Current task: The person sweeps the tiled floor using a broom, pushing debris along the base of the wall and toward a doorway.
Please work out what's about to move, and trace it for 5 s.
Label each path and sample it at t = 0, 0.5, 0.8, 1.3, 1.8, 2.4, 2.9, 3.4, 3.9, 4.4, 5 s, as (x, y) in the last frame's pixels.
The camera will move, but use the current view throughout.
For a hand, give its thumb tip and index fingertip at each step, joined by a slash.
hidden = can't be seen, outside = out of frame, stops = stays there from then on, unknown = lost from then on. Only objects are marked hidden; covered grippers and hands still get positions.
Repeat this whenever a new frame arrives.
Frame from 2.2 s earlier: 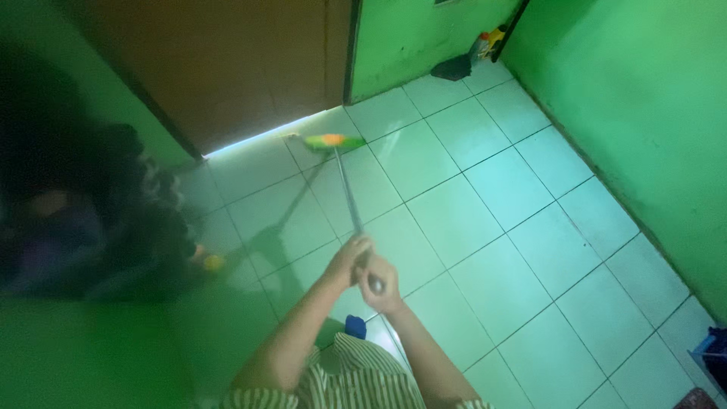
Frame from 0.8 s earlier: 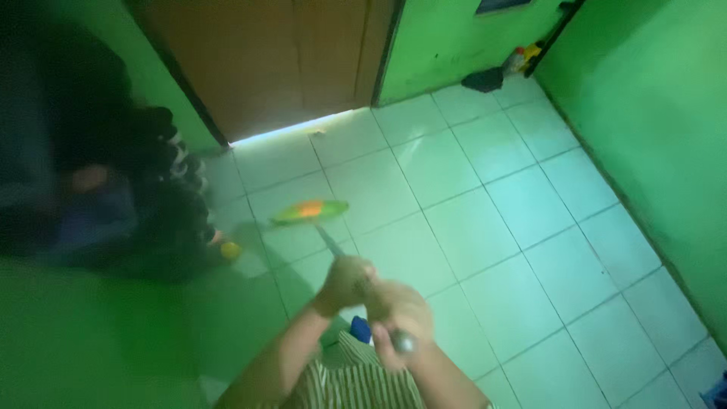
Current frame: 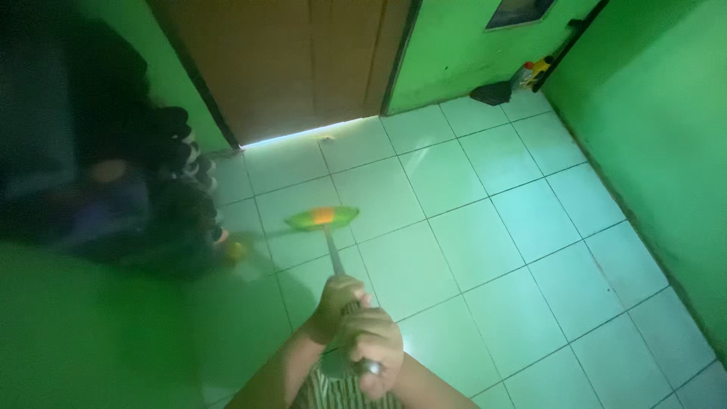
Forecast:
green and orange broom with metal handle: (336, 260) (338, 215) (336, 239) (335, 225) (333, 216) (312, 205) (342, 227) (349, 237) (351, 216) (349, 210) (351, 225)
left hand: (372, 293)/(353, 303) (378, 264)/(356, 269) (374, 274)/(354, 277) (378, 286)/(357, 290) (378, 272)/(363, 280) (352, 254)/(335, 260) (375, 265)/(354, 269) (381, 283)/(361, 284) (386, 283)/(362, 283) (375, 260)/(358, 261) (383, 271)/(367, 274)
right hand: (363, 372)/(357, 362) (360, 310)/(364, 322) (346, 303)/(351, 311) (355, 340)/(362, 341) (356, 323)/(362, 325) (332, 276)/(337, 290) (356, 296)/(352, 307) (347, 305)/(355, 318) (358, 331)/(366, 338) (342, 287)/(351, 295) (345, 306)/(358, 315)

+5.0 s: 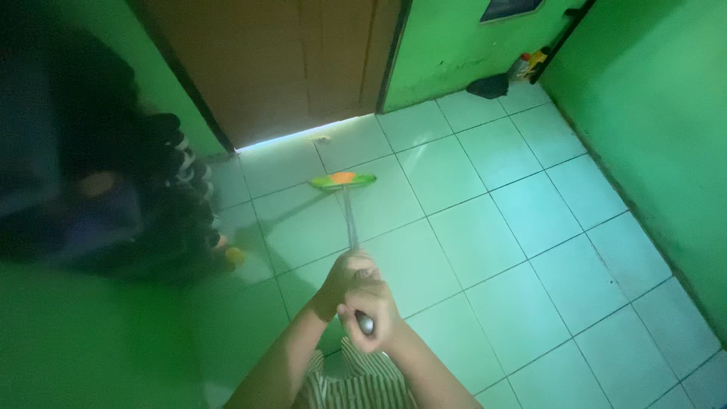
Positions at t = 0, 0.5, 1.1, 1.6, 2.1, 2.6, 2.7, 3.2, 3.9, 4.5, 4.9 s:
green and orange broom with metal handle: (351, 226) (353, 225) (353, 228) (344, 205) (340, 216) (331, 244) (332, 227) (319, 235) (321, 221) (338, 218) (346, 219)
left hand: (383, 273)/(368, 275) (382, 275)/(361, 277) (388, 290)/(366, 291) (377, 260)/(360, 264) (375, 263)/(358, 270) (376, 286)/(364, 292) (377, 269)/(363, 274) (372, 273)/(360, 278) (363, 258)/(352, 263) (371, 264)/(365, 267) (392, 266)/(370, 274)
right hand: (346, 308)/(359, 317) (346, 310)/(359, 317) (350, 322)/(362, 330) (344, 294)/(349, 300) (347, 299)/(358, 311) (363, 329)/(371, 332) (367, 312)/(369, 324) (360, 304)/(363, 320) (351, 282)/(356, 297) (361, 298)/(368, 308) (385, 332)/(393, 344)

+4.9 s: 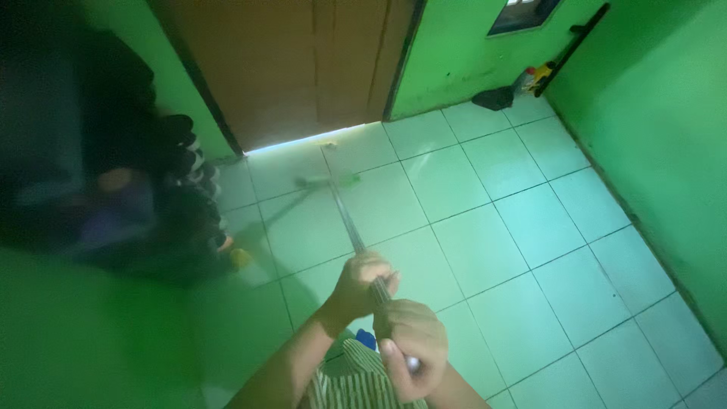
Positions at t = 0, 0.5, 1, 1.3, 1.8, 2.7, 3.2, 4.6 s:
green and orange broom with metal handle: (352, 231) (343, 218) (362, 232) (358, 218) (340, 240) (319, 221) (300, 261) (309, 232)
left hand: (396, 279)/(374, 286) (370, 268)/(358, 268) (386, 289)/(379, 281) (392, 262)/(378, 269) (378, 279)/(364, 281) (364, 265)/(349, 267) (363, 291)/(338, 299) (358, 284)/(342, 290)
right hand: (390, 344)/(397, 356) (346, 309)/(357, 322) (379, 301)/(380, 313) (381, 314)/(390, 329) (376, 317)/(374, 326) (355, 308)/(361, 316) (359, 326)/(361, 339) (330, 320)/(327, 345)

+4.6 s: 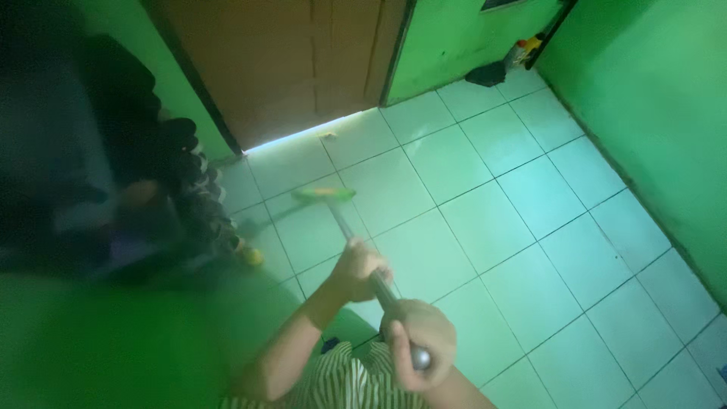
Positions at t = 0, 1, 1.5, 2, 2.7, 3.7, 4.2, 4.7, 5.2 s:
green and orange broom with metal handle: (346, 231) (402, 203) (447, 215) (449, 183) (444, 185) (419, 190) (433, 198) (439, 184) (424, 189)
left hand: (395, 276)/(378, 284) (427, 234)/(418, 235) (485, 253)/(461, 255) (492, 219)/(459, 230) (501, 211)/(472, 224) (458, 216)/(439, 224) (475, 224)/(455, 233) (488, 223)/(477, 228) (473, 217)/(455, 223)
right hand: (393, 318)/(394, 344) (450, 254)/(455, 262) (499, 252)/(508, 266) (510, 231)/(514, 243) (539, 225)/(536, 247) (488, 228)/(489, 247) (516, 225)/(520, 247) (553, 237)/(550, 253) (521, 213)/(518, 233)

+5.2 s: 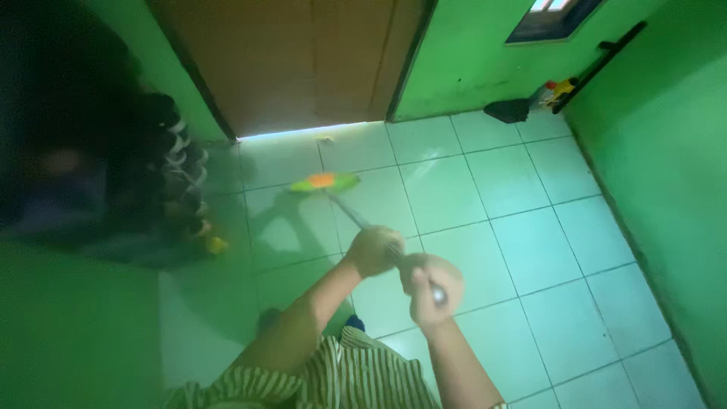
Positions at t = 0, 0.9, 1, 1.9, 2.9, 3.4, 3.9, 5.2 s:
green and orange broom with metal handle: (352, 216) (361, 203) (371, 210) (365, 232) (350, 203) (338, 224) (303, 249) (243, 204)
left hand: (413, 254)/(394, 256) (403, 246)/(384, 243) (418, 254)/(397, 250) (408, 273)/(394, 276) (391, 252)/(385, 251) (381, 261)/(380, 261) (356, 301)/(350, 304) (286, 263)/(287, 263)
right hand: (422, 271)/(419, 290) (427, 286)/(429, 307) (465, 326)/(457, 339) (406, 309)/(411, 327) (402, 281)/(402, 297) (385, 285)/(402, 300) (341, 364)/(360, 377) (256, 349)/(259, 356)

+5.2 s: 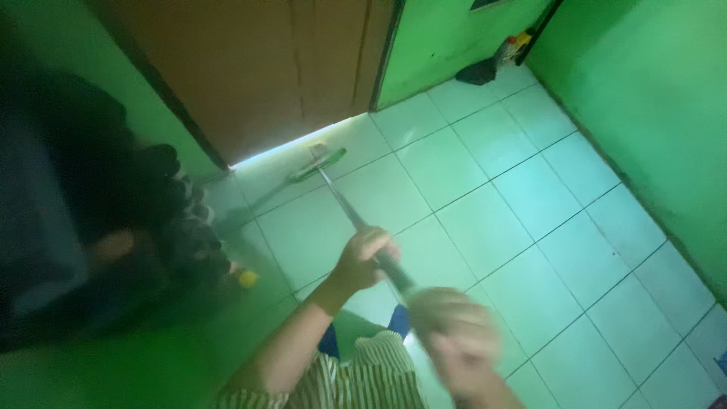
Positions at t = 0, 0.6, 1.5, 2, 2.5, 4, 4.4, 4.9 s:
green and orange broom with metal handle: (352, 214) (334, 252) (348, 251) (360, 243) (354, 238) (295, 229) (348, 205) (338, 201)
left hand: (399, 258)/(388, 260) (382, 251)/(373, 249) (400, 243)/(400, 237) (401, 245)/(410, 238) (359, 229)/(365, 226) (331, 243)/(339, 230) (388, 217)/(388, 222) (370, 212)/(369, 216)
right hand: (434, 333)/(437, 339) (458, 245)/(464, 260) (451, 230)/(469, 253) (459, 276)/(485, 304) (362, 263)/(376, 271) (366, 254)/(362, 256) (418, 244)/(412, 247) (404, 240)/(405, 244)

